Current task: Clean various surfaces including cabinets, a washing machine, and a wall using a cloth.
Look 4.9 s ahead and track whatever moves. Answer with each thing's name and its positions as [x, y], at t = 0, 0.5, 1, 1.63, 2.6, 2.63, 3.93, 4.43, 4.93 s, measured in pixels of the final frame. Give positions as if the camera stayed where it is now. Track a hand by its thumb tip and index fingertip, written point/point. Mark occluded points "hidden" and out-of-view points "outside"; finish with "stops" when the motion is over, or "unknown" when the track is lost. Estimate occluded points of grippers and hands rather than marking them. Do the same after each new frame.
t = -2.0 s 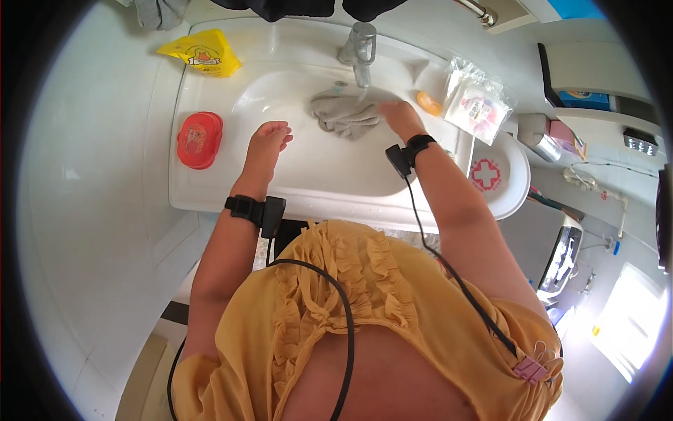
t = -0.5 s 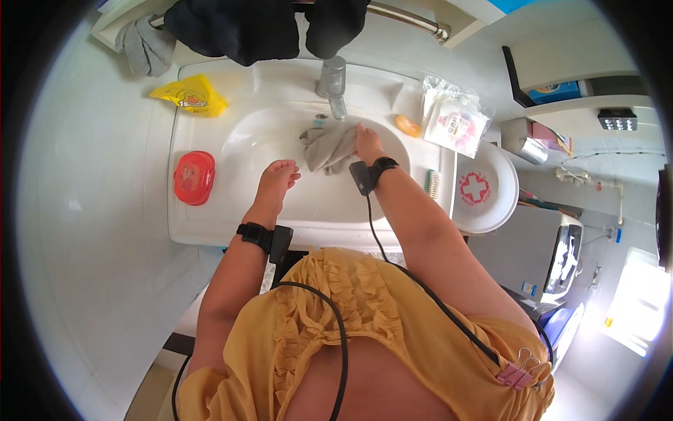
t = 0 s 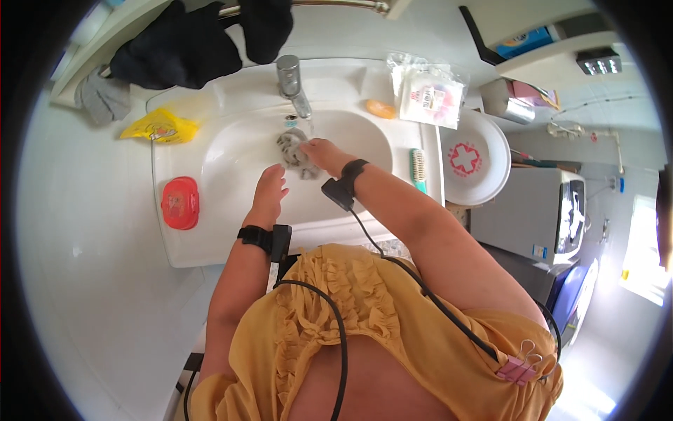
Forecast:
gray cloth: [296, 153] [301, 162] [291, 158] [318, 153] [328, 166] [325, 161] [304, 168] [294, 170] [303, 154]
left hand: [288, 165]/[289, 163] [277, 144]/[305, 141] [280, 143]/[303, 137] [304, 136]/[328, 134] [286, 155]/[296, 162] [271, 150]/[284, 155] [255, 164]/[255, 167] [261, 203]/[259, 197] [299, 182]/[297, 166]
right hand: [312, 146]/[311, 149] [309, 149]/[314, 134] [291, 160]/[296, 144] [318, 135]/[318, 126] [348, 144]/[342, 147] [355, 140]/[348, 141] [334, 160]/[336, 149] [355, 176]/[353, 170] [314, 128]/[301, 134]

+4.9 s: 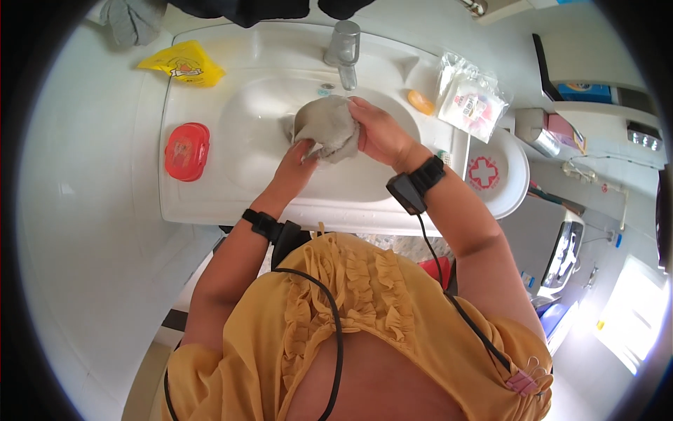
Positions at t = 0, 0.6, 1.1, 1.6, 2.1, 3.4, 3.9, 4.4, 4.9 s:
gray cloth: [327, 127] [357, 137] [342, 141] [320, 146] [342, 152] [340, 162] [334, 124] [313, 128] [294, 141]
left hand: [316, 156]/[316, 139] [321, 155]/[316, 149] [327, 136]/[338, 129] [315, 130]/[329, 130] [332, 134]/[353, 140] [345, 162]/[353, 160] [343, 159]/[326, 130] [328, 149]/[318, 137] [313, 156]/[306, 151]
right hand: [349, 103]/[332, 107] [374, 121]/[363, 102] [355, 103]/[334, 117] [322, 137]/[327, 133] [331, 125]/[326, 122] [329, 130]/[332, 141] [319, 118]/[320, 130] [342, 94]/[338, 59] [363, 100]/[345, 75]

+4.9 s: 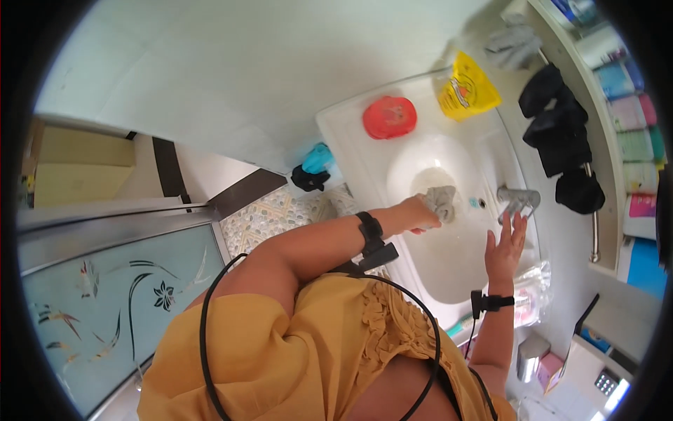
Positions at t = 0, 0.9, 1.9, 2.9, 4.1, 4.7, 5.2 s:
gray cloth: [441, 203] [421, 258] [512, 266] [501, 228] hidden [354, 242] [182, 221]
left hand: [440, 225]/[435, 216] [409, 294]/[432, 269] [511, 280]/[510, 271] [495, 249]/[488, 251] [460, 249]/[463, 238] [341, 258]/[349, 220] [192, 244]/[182, 217]
right hand: [493, 233]/[507, 212] [455, 230]/[437, 232] [525, 241]/[526, 240] [530, 229]/[516, 199] [475, 219]/[468, 220] [447, 244]/[452, 225] [178, 239]/[185, 222]

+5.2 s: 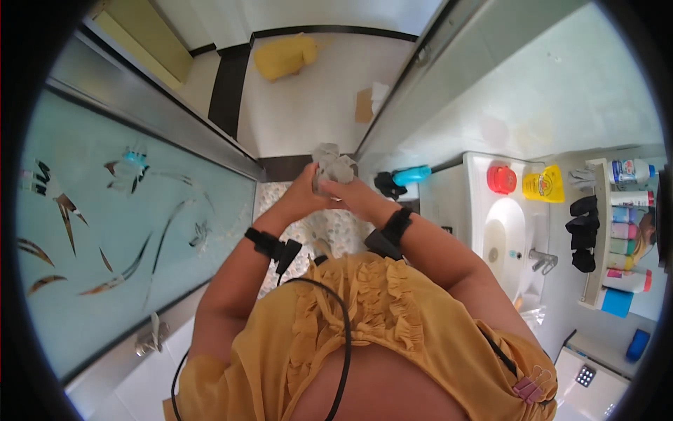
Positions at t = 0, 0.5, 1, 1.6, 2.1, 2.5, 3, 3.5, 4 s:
gray cloth: [332, 168] [260, 108] [258, 57] [277, 15] [276, 6] [263, 7] [280, 34] [312, 61] [329, 72]
left hand: [336, 197]/[326, 164] [265, 99]/[260, 96] [251, 47]/[261, 48] [274, 5]/[281, 9] outside/[275, 3] [253, 2]/[257, 7] [268, 35]/[273, 39] [304, 66]/[306, 67] [328, 79]/[327, 79]
right hand: [325, 183]/[326, 171] [265, 122]/[257, 114] [296, 41]/[292, 43] [333, 19]/[333, 21] [335, 0]/[335, 4] outside/[320, 1] [317, 7]/[319, 9] [325, 31]/[327, 33] [332, 47]/[327, 48]

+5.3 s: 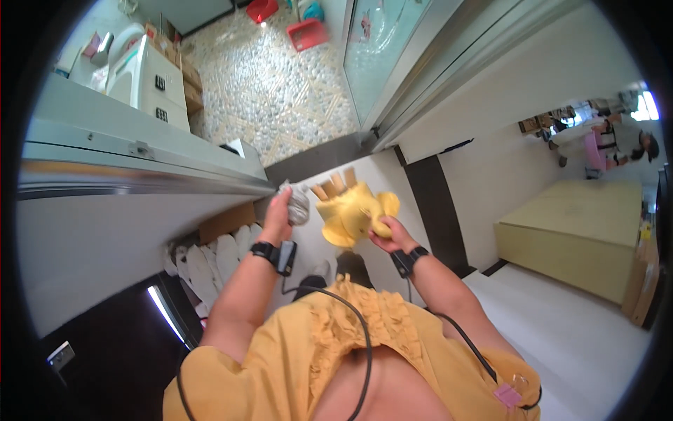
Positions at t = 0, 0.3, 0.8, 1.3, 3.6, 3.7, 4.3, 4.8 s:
gray cloth: [298, 205] [291, 201] [287, 184] [271, 138] hidden hidden hidden [336, 323]
yellow elephant-shaped stool: [353, 210] [352, 181] [347, 169] [316, 112] [277, 368] [277, 369] [310, 346] [323, 318]
left hand: [288, 189]/[297, 191] [279, 185]/[289, 186] [279, 166]/[289, 168] [259, 124]/[269, 126] [301, 361]/[288, 363] [301, 361]/[288, 363] [316, 346]/[310, 343] [323, 322]/[322, 317]
right hand: [380, 219]/[371, 217] [354, 205]/[345, 205] [347, 161]/[340, 166] [314, 122]/[307, 126] [296, 370]/[303, 372] [294, 372]/[303, 374] [318, 337]/[315, 340] [321, 320]/[324, 314]

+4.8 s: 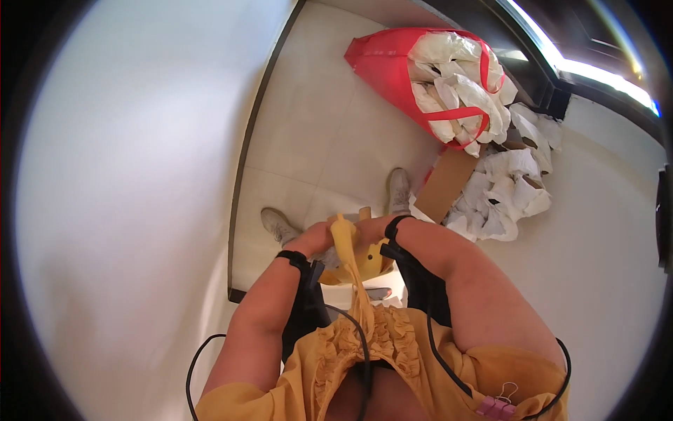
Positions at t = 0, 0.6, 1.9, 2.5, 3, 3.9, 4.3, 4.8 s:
gray cloth: [330, 256] [294, 210] [288, 188] [276, 144] [278, 147] [319, 203] [300, 132] [308, 171]
yellow elephant-shaped stool: [355, 258] [347, 208] [350, 223] stops
left hand: [341, 238]/[341, 228] [282, 185]/[285, 185] [270, 167]/[279, 165] [250, 137]/[263, 130] [270, 150]/[283, 148] [290, 214]/[289, 176] [274, 165]/[266, 143] [298, 183]/[296, 144]
right hand: [356, 256]/[349, 241] [339, 164]/[342, 152] [307, 218]/[308, 211] [304, 141]/[292, 135] [307, 326]/[302, 304] [354, 231]/[315, 176] [328, 121]/[319, 103] [316, 142]/[318, 110]

